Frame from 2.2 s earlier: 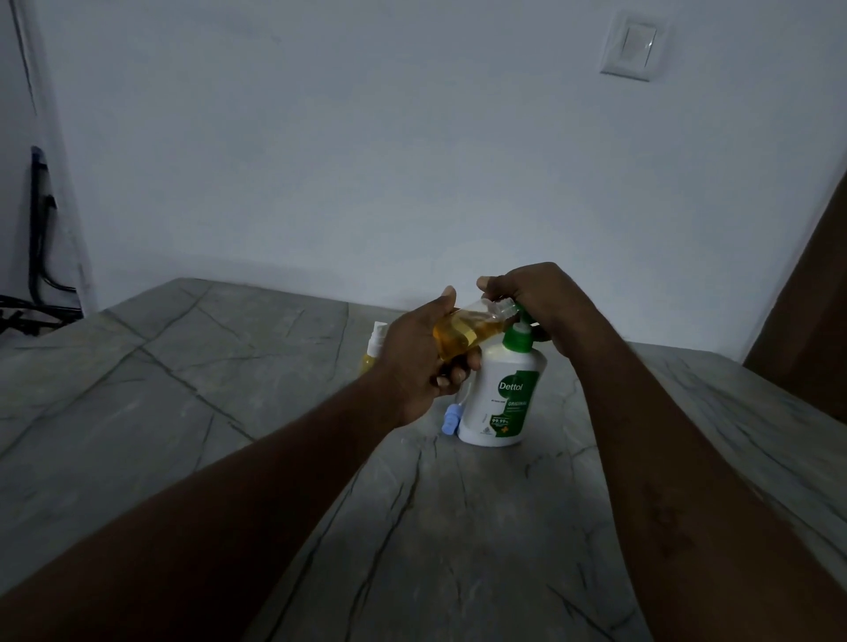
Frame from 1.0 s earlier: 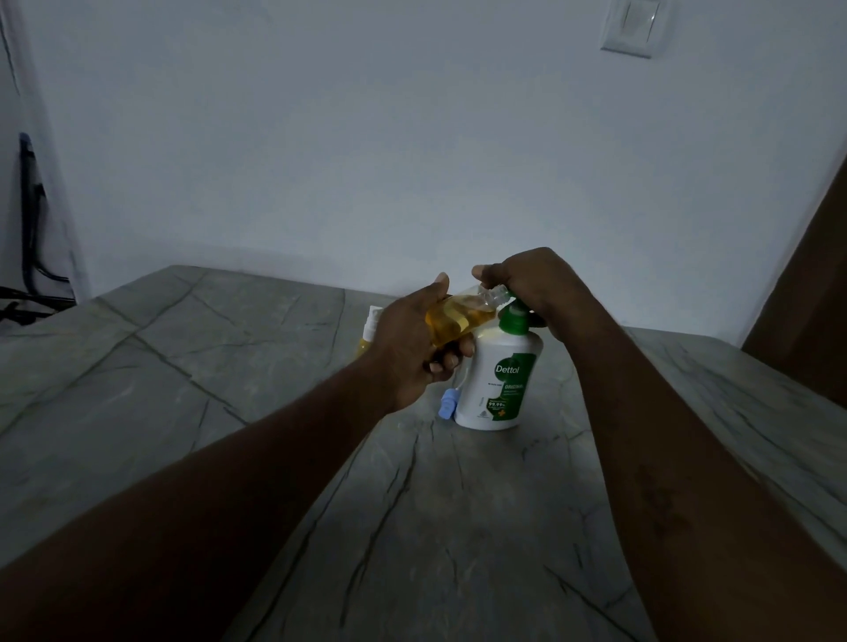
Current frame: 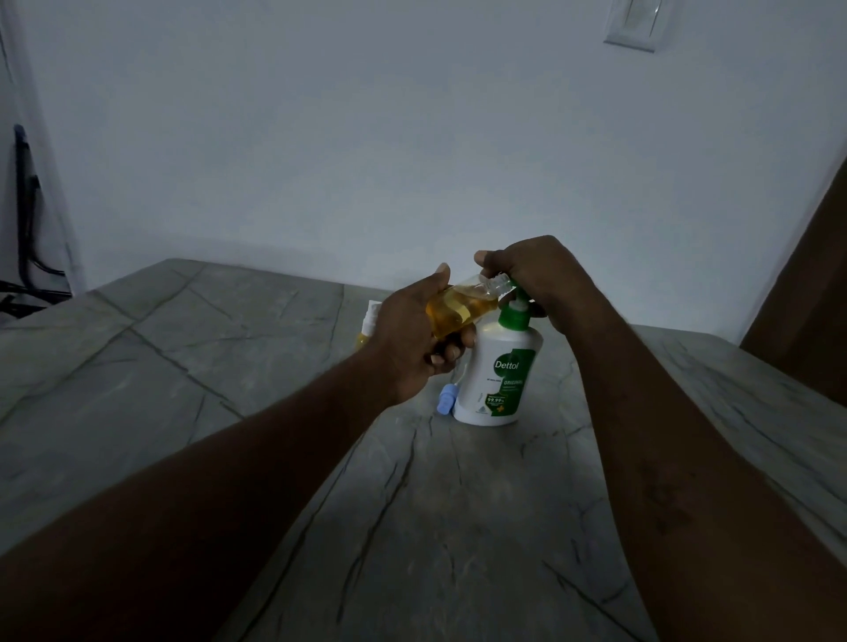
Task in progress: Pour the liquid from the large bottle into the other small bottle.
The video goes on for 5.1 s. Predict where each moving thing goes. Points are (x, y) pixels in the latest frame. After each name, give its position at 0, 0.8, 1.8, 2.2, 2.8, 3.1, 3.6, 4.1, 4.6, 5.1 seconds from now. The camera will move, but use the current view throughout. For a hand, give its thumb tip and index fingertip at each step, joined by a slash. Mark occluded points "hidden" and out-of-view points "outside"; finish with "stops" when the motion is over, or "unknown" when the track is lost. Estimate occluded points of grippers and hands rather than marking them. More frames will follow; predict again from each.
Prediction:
left hand: (448, 271)/(476, 313) (448, 271)/(475, 311) (446, 275)/(473, 319) (448, 272)/(477, 313) (448, 278)/(474, 320) (450, 273)/(476, 311) (449, 276)/(476, 318) (448, 277)/(473, 319) (456, 269)/(479, 309) (478, 307)/(483, 309)
right hand: (477, 254)/(484, 275) (475, 255)/(482, 276) (471, 274)/(477, 284) (471, 256)/(483, 277) (470, 267)/(483, 285) (474, 257)/(482, 277) (472, 260)/(481, 280) (471, 273)/(484, 283) (474, 255)/(481, 275) (474, 255)/(480, 275)

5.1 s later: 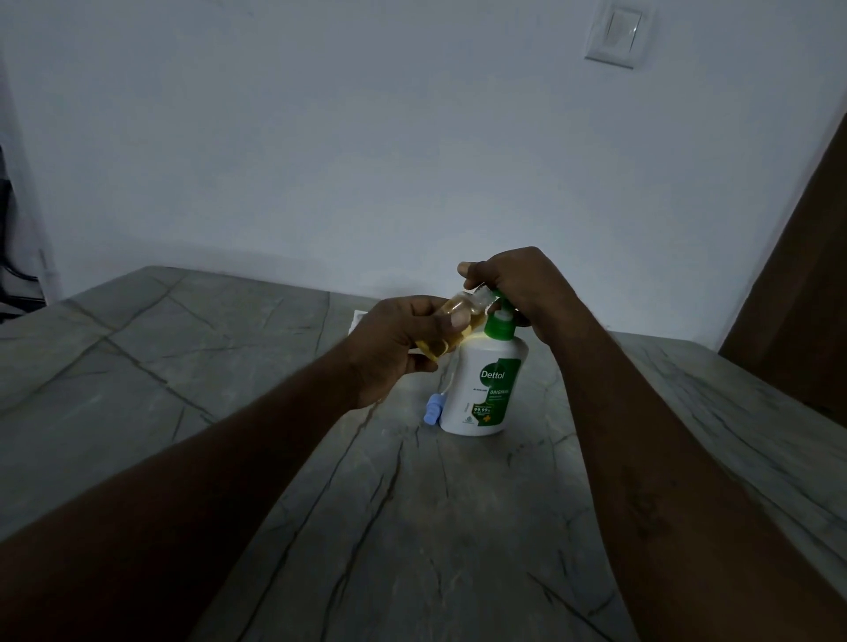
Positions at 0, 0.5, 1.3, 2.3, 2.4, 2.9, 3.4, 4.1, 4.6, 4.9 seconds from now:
left hand: (464, 318)/(469, 319) (467, 329)/(460, 319) (455, 317)/(451, 309) stops
right hand: (460, 265)/(466, 285) (458, 266)/(464, 285) (452, 279)/(461, 295) (464, 261)/(467, 286) (463, 265)/(467, 288) (460, 271)/(467, 294) (460, 285)/(461, 293) (458, 279)/(464, 297) (462, 267)/(467, 291) (460, 275)/(465, 293)

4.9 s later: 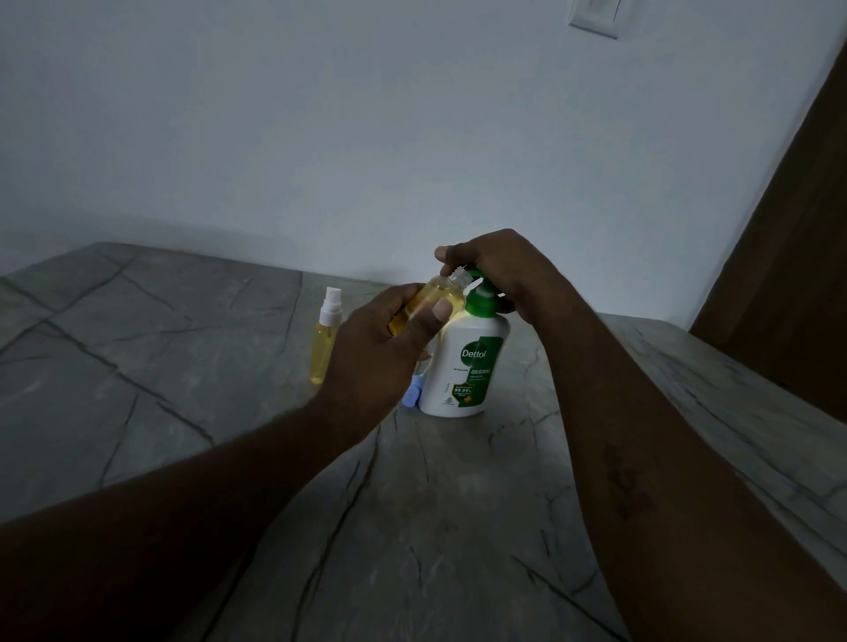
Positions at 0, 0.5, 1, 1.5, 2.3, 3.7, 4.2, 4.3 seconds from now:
right hand: (439, 251)/(445, 270) (442, 244)/(446, 268) (442, 241)/(445, 267) (437, 257)/(443, 275) (441, 242)/(443, 264) (436, 251)/(441, 274) (439, 233)/(441, 263) (438, 231)/(441, 262)

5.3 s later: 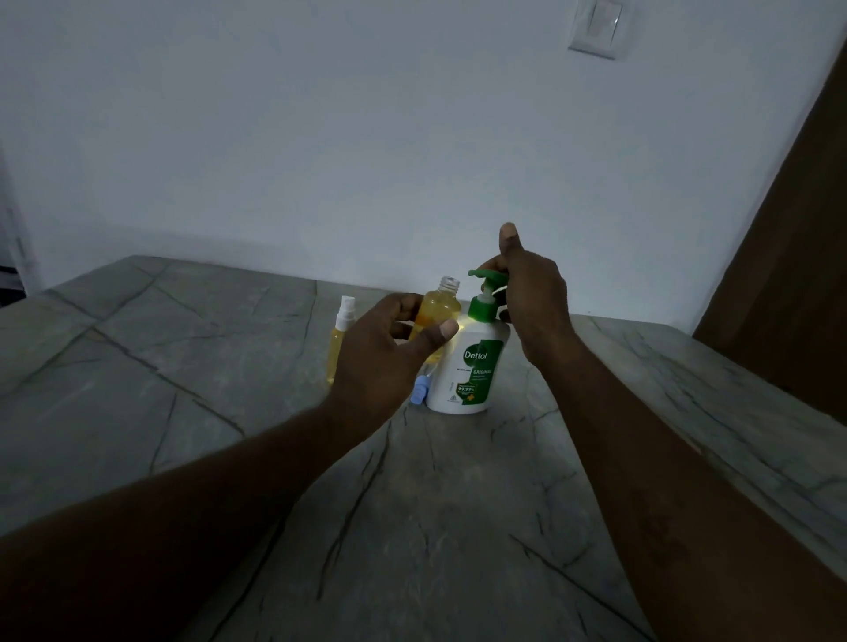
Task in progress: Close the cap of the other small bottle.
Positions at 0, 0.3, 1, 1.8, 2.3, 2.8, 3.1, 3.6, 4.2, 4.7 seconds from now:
small clear bottle of yellow liquid: (435, 316) (424, 318) (408, 368) (403, 377) (404, 376) (404, 375) (404, 376) (410, 379) (427, 392) (428, 394)
white Dettol pump bottle: (468, 356) (470, 359) (477, 366) (483, 376) stops
blue spray cap with dip tube: (420, 389) (420, 389) (420, 389) (436, 394) (439, 401) (453, 377) (487, 328) (493, 319) (439, 347) (436, 350)
left hand: (448, 317)/(430, 302) (443, 314)/(417, 304) (419, 367)/(398, 354) (419, 378)/(391, 359) (424, 384)/(392, 349) (421, 394)/(393, 348) (418, 392)/(396, 351) (420, 395)/(403, 349) (439, 410)/(423, 360) (438, 397)/(430, 359)
right hand: (514, 226)/(481, 275) (506, 293)/(514, 312) (441, 360)/(503, 310) (427, 402)/(431, 371) (426, 405)/(430, 388) (448, 376)/(454, 362) (503, 318)/(489, 321) (513, 304)/(497, 312) (445, 340)/(449, 319) (439, 358)/(438, 324)

